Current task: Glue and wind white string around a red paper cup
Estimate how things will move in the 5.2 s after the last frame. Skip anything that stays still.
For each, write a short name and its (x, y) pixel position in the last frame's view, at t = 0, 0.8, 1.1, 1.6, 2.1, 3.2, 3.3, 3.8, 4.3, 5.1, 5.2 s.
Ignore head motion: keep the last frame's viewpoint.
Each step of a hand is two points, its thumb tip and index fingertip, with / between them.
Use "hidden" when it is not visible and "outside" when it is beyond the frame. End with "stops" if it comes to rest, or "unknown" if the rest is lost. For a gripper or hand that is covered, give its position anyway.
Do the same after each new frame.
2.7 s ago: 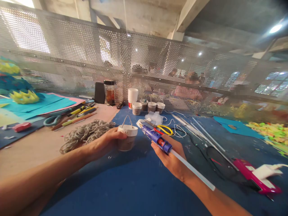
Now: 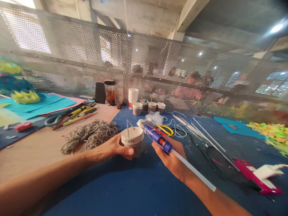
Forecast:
twine-wrapped paper cup with handle: (133, 142) (136, 138) (138, 138) (139, 138) (139, 139) (132, 133) (131, 130) (132, 133) (137, 138) stops
blue hot glue gun: (157, 138) (158, 137) (159, 136) (158, 136) (158, 137) (162, 135) (161, 135) (163, 136) (166, 131) stops
left hand: (136, 153)/(141, 139) (134, 150)/(139, 132) (129, 147)/(140, 132) (131, 134)/(143, 133) (132, 134)/(144, 138) (123, 126)/(134, 125) (122, 124)/(132, 122) (124, 125)/(135, 126) (129, 138)/(137, 132) stops
right hand: (154, 145)/(152, 136) (154, 142)/(154, 145) (155, 142)/(153, 143) (154, 143)/(153, 145) (153, 143)/(152, 146) (156, 141)/(154, 145) (155, 142)/(154, 146) (155, 142)/(153, 147) (158, 138)/(156, 137) stops

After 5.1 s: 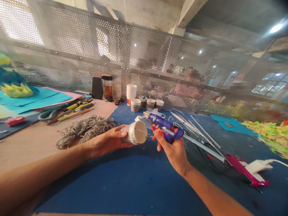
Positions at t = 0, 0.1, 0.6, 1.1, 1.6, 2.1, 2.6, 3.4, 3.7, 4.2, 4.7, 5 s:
twine-wrapped paper cup with handle: (135, 133) (135, 133) (132, 128) (135, 131) (140, 138) (137, 142) (136, 145) (135, 143) (136, 143) (136, 143) (133, 135) (131, 131)
blue hot glue gun: (165, 126) (165, 126) (165, 125) (165, 126) (163, 124) (160, 127) (158, 128) (159, 127) (158, 128) (158, 128) (157, 130) (155, 132)
left hand: (127, 133)/(135, 129) (127, 133)/(135, 129) (124, 126)/(134, 121) (126, 133)/(137, 127) (135, 148)/(145, 130) (138, 157)/(142, 132) (139, 161)/(140, 125) (138, 157)/(137, 128) (138, 158)/(139, 128) (139, 158)/(139, 129) (137, 147)/(133, 124) (134, 142)/(133, 122)
right hand: (156, 134)/(155, 134) (156, 135)/(154, 135) (158, 132)/(156, 134) (155, 134)/(155, 135) (152, 136)/(154, 133) (149, 138)/(152, 134) (147, 138)/(149, 136) (150, 136)/(150, 136) (148, 137)/(150, 136) (148, 137)/(150, 136) (152, 137)/(152, 140) (150, 139)/(150, 140)

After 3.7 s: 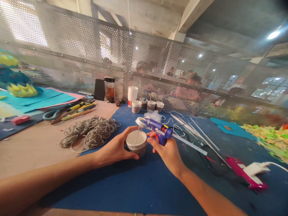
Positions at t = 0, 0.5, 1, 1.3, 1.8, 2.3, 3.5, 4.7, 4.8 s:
twine-wrapped paper cup with handle: (137, 143) (137, 144) (134, 136) (132, 131) stops
blue hot glue gun: (158, 129) (158, 129) (157, 131) (155, 133) stops
left hand: (139, 158)/(139, 128) (139, 157)/(140, 130) (138, 147)/(135, 125) (135, 142)/(134, 123) (134, 139)/(134, 124) stops

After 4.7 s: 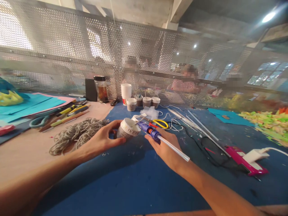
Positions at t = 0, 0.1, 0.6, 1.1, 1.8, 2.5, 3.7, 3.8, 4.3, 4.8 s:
left hand: (128, 138)/(129, 123) (128, 138)/(129, 123) (127, 136)/(127, 123) (126, 136)/(128, 123) (124, 134)/(128, 123) stops
right hand: (148, 136)/(150, 131) (147, 137)/(149, 131) (147, 137)/(150, 136) (147, 138)/(150, 137) (148, 139)/(151, 139) (149, 139)/(152, 140) stops

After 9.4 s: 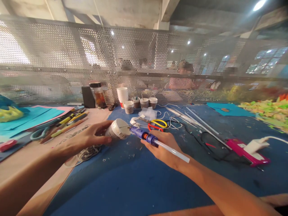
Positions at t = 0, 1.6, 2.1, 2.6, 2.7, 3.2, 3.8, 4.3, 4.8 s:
twine-wrapped paper cup with handle: (118, 130) hidden (95, 152) (94, 150) (94, 149) (102, 135) (107, 127) (103, 130) (100, 131)
blue hot glue gun: (144, 135) (141, 139) (138, 144) stops
right hand: (145, 141)/(147, 141) (146, 145)/(147, 139) (144, 151)/(146, 142) stops

